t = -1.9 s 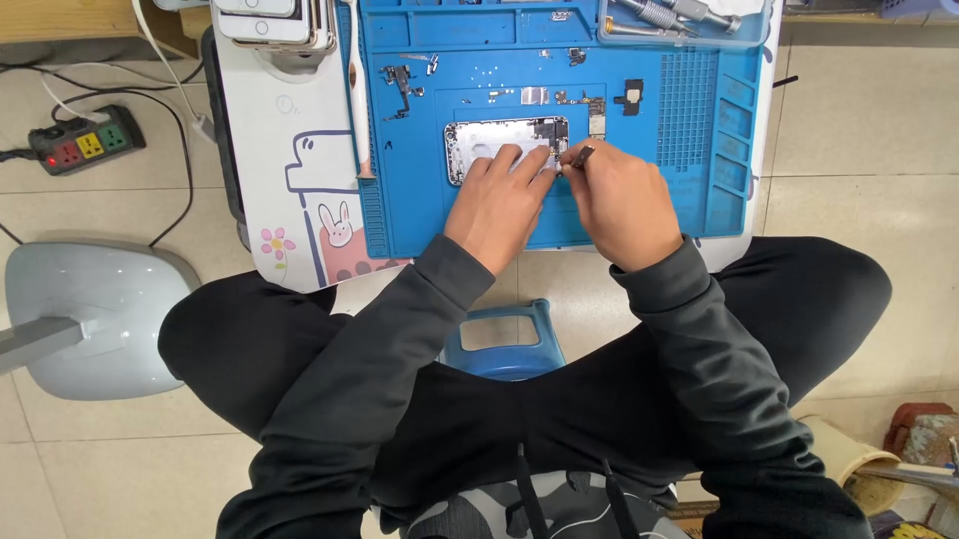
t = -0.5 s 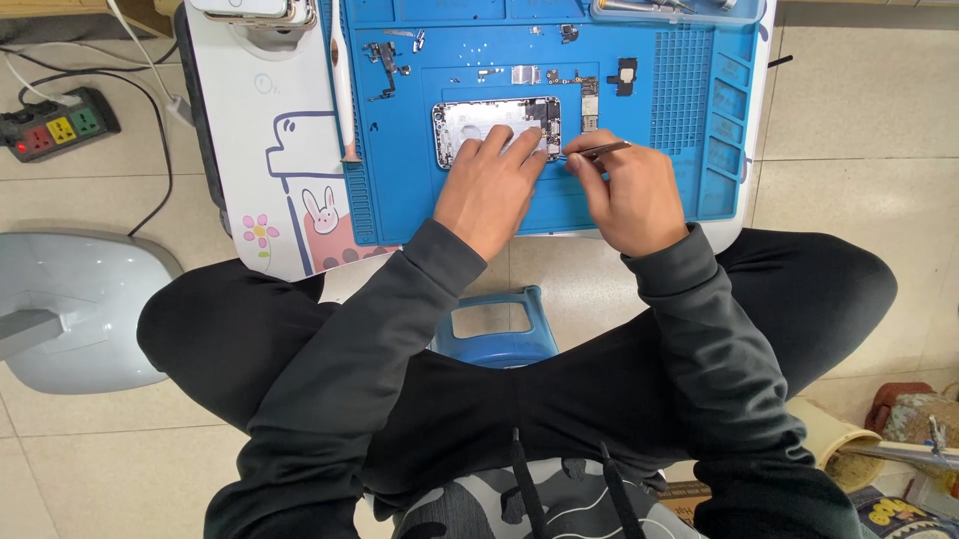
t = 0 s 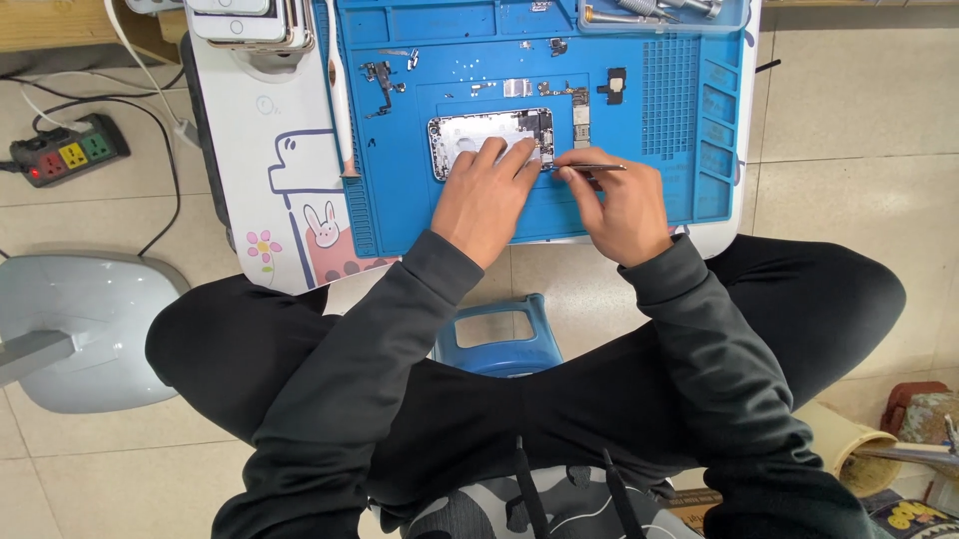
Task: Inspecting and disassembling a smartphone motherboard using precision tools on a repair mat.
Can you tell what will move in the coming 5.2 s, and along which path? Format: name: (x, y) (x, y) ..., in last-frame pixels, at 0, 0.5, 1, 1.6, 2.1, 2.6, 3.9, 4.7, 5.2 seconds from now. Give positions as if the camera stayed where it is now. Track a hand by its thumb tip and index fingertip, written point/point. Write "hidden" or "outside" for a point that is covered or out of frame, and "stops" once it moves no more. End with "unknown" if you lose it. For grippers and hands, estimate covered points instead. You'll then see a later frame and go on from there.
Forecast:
curved metal tweezers: (587, 166) (594, 171) (589, 174) (571, 176) (585, 172) (699, 145) (695, 170) stops
silver precision screwdriver: (694, 4) (694, 4) (694, 4) (694, 4) (694, 4) (694, 4) (694, 4) outside (672, 132)
right hand: (570, 168)/(558, 164) (571, 170)/(556, 163) (568, 169)/(555, 163) (569, 172)/(556, 165) (570, 170)/(558, 165) (647, 141)/(638, 134) (696, 146)/(716, 87) outside (665, 125)/(667, 115)

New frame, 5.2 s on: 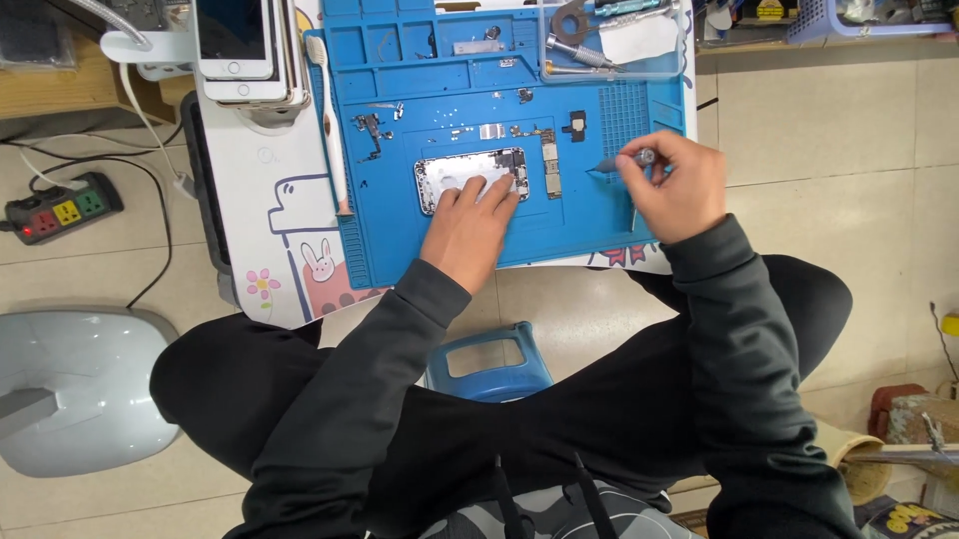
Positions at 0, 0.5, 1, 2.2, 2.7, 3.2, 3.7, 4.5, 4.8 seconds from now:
silver precision screwdriver: (626, 162) (588, 173) (550, 185) (521, 184) (523, 171) (518, 171) (517, 179) stops
right hand: (620, 157)/(622, 148) (577, 167)/(573, 172) (536, 185)/(540, 182) (528, 181)/(516, 173) (531, 170)/(534, 164) (519, 175)/(520, 159) (524, 175)/(529, 170) (523, 179)/(519, 170) (525, 182)/(521, 180)

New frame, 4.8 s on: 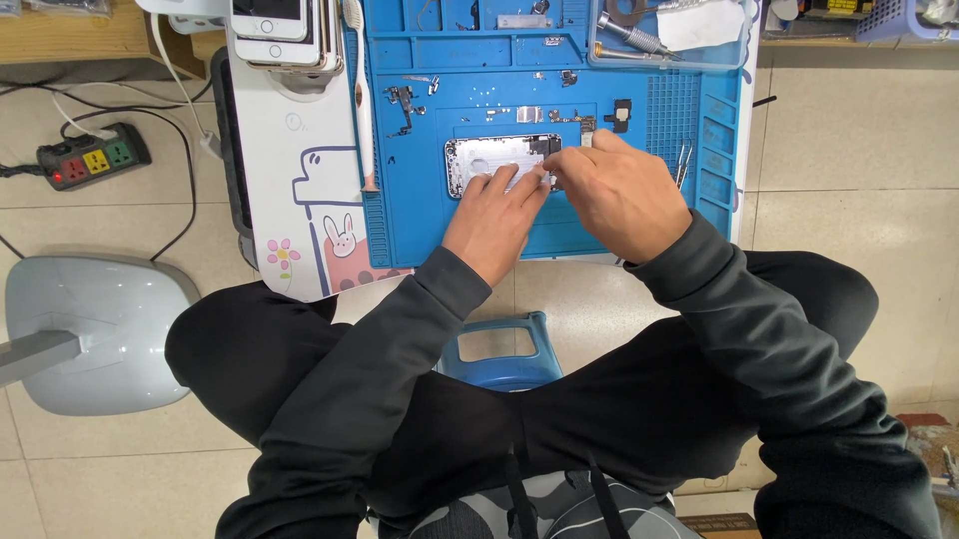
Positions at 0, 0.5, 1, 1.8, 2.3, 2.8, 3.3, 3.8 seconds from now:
silver phone housing: (503, 166) (504, 165) (504, 165) (504, 164) (504, 165) (509, 167) (514, 150) (492, 147)
curved metal tweezers: (682, 168) (682, 168) (682, 168) (682, 168) (681, 205) (706, 184) (665, 165) (578, 218)
silver precision screwdriver: (551, 175) (614, 143) (697, 10) (682, 38) stops
left hand: (529, 218)/(546, 190) (524, 218)/(547, 190) (540, 216)/(546, 182) (453, 195)/(446, 146) (463, 195)/(453, 135) (465, 181)/(457, 134) (473, 128)/(479, 89) (504, 103)/(508, 87)
right hand: (564, 172)/(559, 170) (628, 130)/(617, 127) (711, 11)/(705, 3) (687, 91)/(687, 80) (678, 184)/(689, 180) (670, 154)/(671, 148) (630, 178)/(616, 168) (572, 201)/(566, 178)

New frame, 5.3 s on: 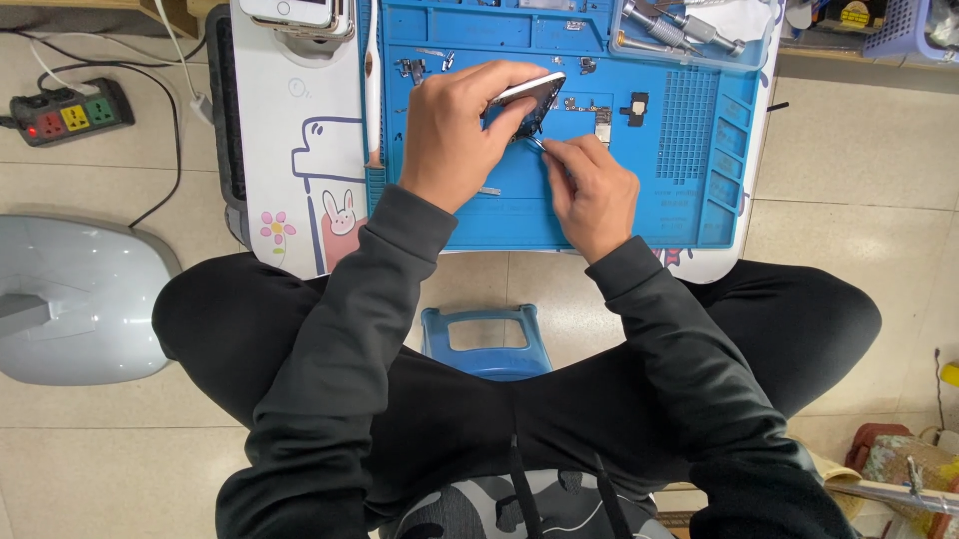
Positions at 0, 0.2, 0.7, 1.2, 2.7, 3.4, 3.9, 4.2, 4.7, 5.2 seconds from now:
silver phone housing: (527, 105) (528, 104) (529, 102) (529, 101) (527, 103) (509, 104) (511, 129) (504, 143) stops
curved metal tweezers: (551, 160) (552, 160) (558, 162) (556, 162) (577, 156) (612, 149) (614, 140) (588, 133) (586, 135) (520, 169)
left hand: (538, 97)/(546, 71) (540, 95)/(545, 70) (534, 94)/(541, 72) (532, 96)/(539, 71) (529, 99)/(538, 75) (507, 74)/(499, 39) (485, 110)/(479, 62) (470, 136)/(465, 100) (473, 138)/(466, 106) (479, 138)/(468, 112)
right hand: (550, 153)/(545, 143) (551, 154)/(546, 146) (551, 155)/(545, 147) (549, 154)/(545, 145) (567, 149)/(566, 144) (563, 156)/(559, 160) (578, 134)/(569, 148) (569, 131)/(574, 164) (568, 132)/(573, 160) (504, 164)/(497, 154)

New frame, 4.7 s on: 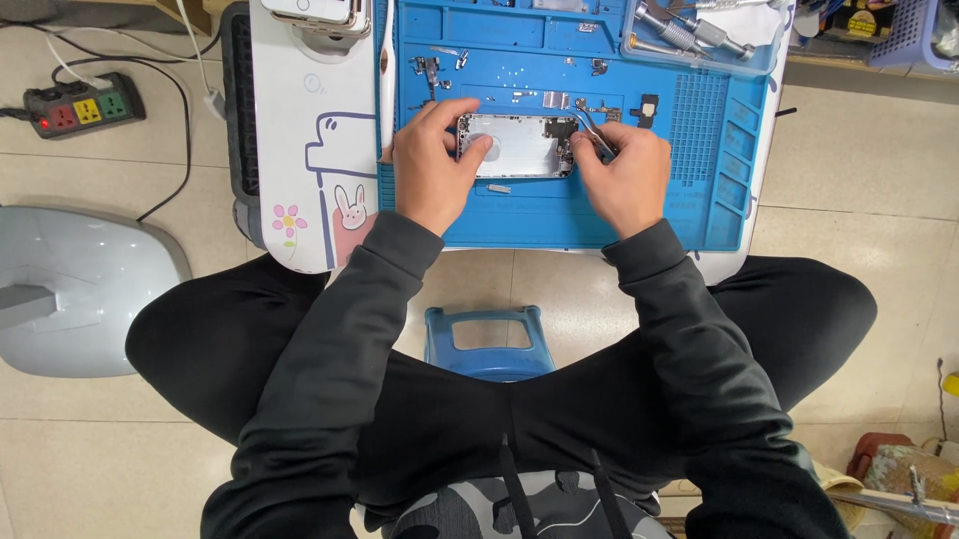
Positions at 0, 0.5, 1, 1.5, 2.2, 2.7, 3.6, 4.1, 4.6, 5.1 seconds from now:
curved metal tweezers: (598, 136) (532, 168) (514, 181) (516, 185) (520, 186) (518, 186) (543, 191) (531, 193) (615, 170) (648, 137)
small silver rectangular component: (499, 187) (499, 187) (499, 187) (499, 187) (499, 187) (499, 187) (499, 187) (501, 188) (575, 148) (594, 144)
left hand: (485, 138)/(480, 105) (491, 138)/(481, 112) (479, 139)/(478, 107) (487, 141)/(481, 107) (490, 140)/(483, 111) (490, 142)/(481, 115) (483, 131)/(491, 120) (501, 145)/(502, 135) (570, 141)/(577, 135) (583, 153)/(584, 130)
right hand: (579, 133)/(584, 161) (516, 164)/(509, 154) (510, 176)/(500, 148) (502, 181)/(499, 145) (510, 186)/(500, 146) (507, 186)/(502, 148) (541, 198)/(543, 184) (531, 196)/(532, 192) (609, 170)/(603, 160) (605, 147)/(602, 133)

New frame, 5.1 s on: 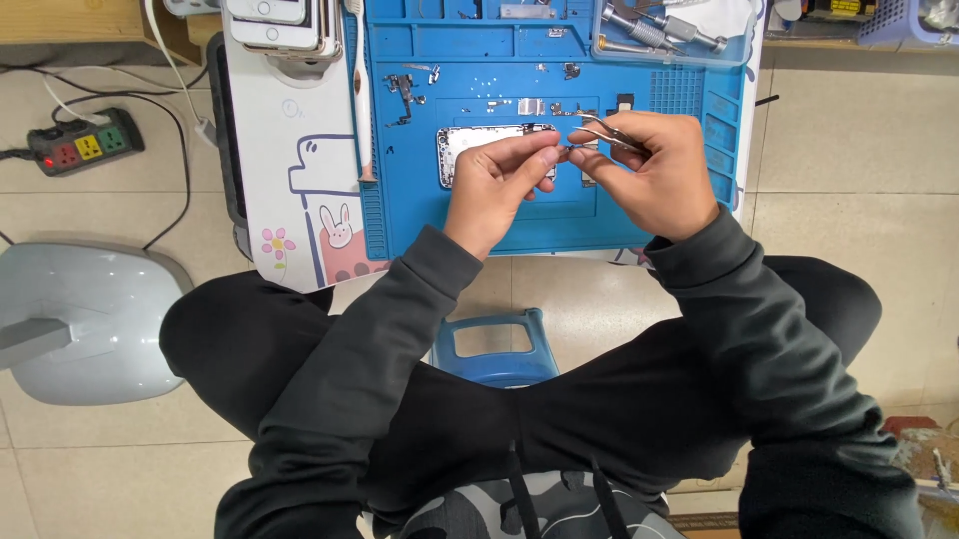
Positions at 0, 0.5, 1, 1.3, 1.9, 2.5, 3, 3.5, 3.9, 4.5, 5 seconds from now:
curved metal tweezers: (614, 138) (592, 112) (560, 124) (547, 133) (541, 139) (559, 122) (561, 122) (555, 121) (617, 103) (610, 206) (587, 216)
small silver rectangular component: (563, 148) (553, 145) (543, 163) (542, 167) (539, 165) (548, 160) stops
left hand: (554, 157)/(555, 134) (549, 152)/(552, 135) (528, 212)/(528, 184) (523, 207)/(527, 174) (523, 211)/(540, 168) (525, 211)/(539, 168) (517, 205)/(540, 175) (533, 207)/(539, 174) (531, 205)/(539, 167) (527, 189)/(537, 175) (532, 182)/(535, 166)
right hand: (574, 150)/(568, 138) (569, 143)/(558, 141) (555, 147)/(564, 155) (544, 154)/(561, 163) (544, 152)/(547, 150) (554, 136)/(566, 129) (551, 142)/(567, 140) (549, 145)/(567, 137) (607, 110)/(603, 79) (588, 210)/(583, 202) (565, 215)/(568, 205)

